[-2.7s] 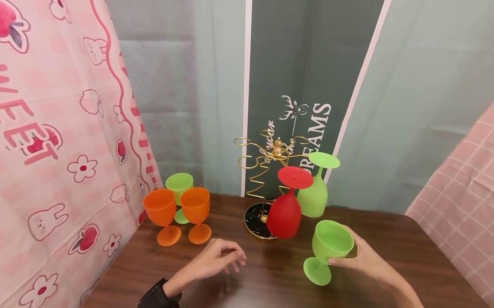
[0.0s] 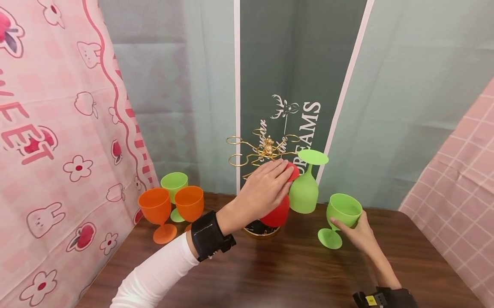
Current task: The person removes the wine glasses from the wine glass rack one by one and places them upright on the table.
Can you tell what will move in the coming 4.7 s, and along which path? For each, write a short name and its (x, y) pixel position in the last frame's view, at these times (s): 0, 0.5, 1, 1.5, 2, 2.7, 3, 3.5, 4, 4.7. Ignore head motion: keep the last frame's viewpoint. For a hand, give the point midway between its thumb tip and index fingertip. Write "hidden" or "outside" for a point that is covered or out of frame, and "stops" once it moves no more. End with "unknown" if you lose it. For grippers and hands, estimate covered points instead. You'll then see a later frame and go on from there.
red plastic wine glass: (279, 204) (281, 202) (285, 203) (277, 212) (269, 210) (272, 203) (275, 202) (274, 202) (275, 201) (278, 210)
left hand: (299, 177) (301, 175) (304, 178) (299, 182) (292, 180) (295, 176) (299, 173) (299, 171) (295, 167) (280, 172)

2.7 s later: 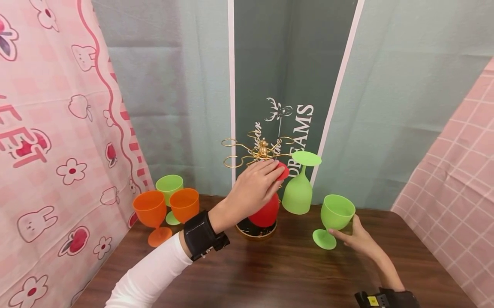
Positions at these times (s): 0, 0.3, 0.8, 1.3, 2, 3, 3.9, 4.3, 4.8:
red plastic wine glass: (266, 204) (270, 204) (269, 203) (270, 203) (272, 211) (260, 221) (274, 243) (277, 243) (278, 241)
left hand: (289, 177) (292, 174) (293, 172) (289, 168) (274, 173) (230, 223) (256, 251) stops
right hand: (347, 223) (347, 223) (347, 223) (347, 224) (347, 223) (362, 208) (289, 247) (287, 250) (288, 241)

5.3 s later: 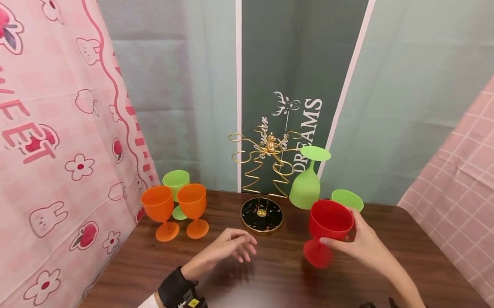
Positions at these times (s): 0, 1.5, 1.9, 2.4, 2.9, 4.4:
red plastic wine glass: (328, 228) (350, 226) (359, 224) (366, 223) stops
left hand: (259, 244) (253, 238) (253, 239) (251, 239) (266, 236) (328, 164)
right hand: (337, 225) (364, 222) (373, 219) (383, 217) (392, 215) (386, 219)

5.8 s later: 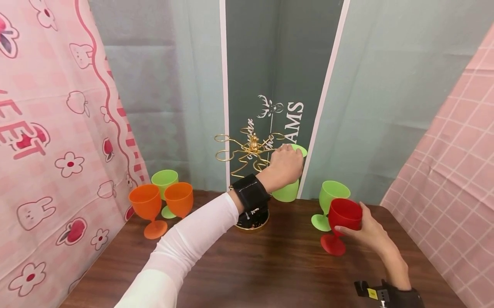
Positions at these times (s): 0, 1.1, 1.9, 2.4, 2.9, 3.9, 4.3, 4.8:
green plastic wine glass: (288, 181) (287, 183) (285, 184) (284, 184) (284, 184) (292, 186) (292, 187) (294, 190)
left hand: (304, 160) (300, 164) (295, 160) (291, 160) (288, 160) (297, 164) (299, 165) (301, 164)

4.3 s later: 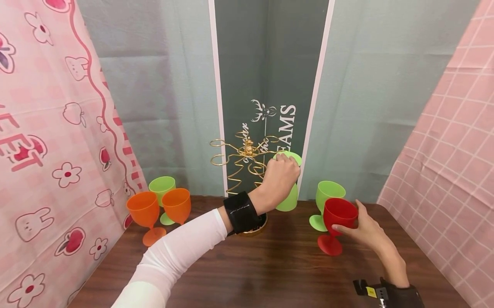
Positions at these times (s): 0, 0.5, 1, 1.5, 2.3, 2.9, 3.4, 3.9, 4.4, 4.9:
green plastic wine glass: (287, 187) (289, 191) (316, 190) (318, 194) (259, 206) (242, 203) (254, 226) (258, 237) (260, 239) (270, 228)
left hand: (292, 166) (294, 165) (292, 165) (275, 181) (224, 209) (215, 217) (228, 235) (235, 248) (239, 251) (229, 246)
right hand: (355, 216) (354, 215) (352, 214) (351, 213) (356, 210) (312, 205) (269, 231) (267, 231) (267, 235) (276, 226)

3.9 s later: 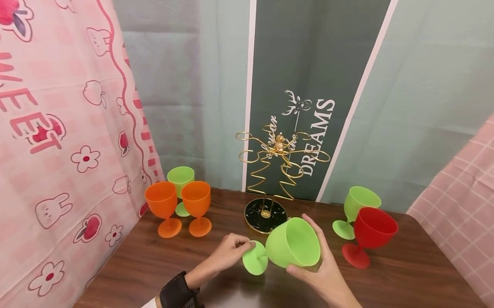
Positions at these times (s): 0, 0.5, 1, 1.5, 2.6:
green plastic wine glass: (287, 246) (290, 249) (303, 238) (319, 233) (343, 224)
right hand: (302, 242) (301, 247) (309, 236) (326, 227) (356, 220)

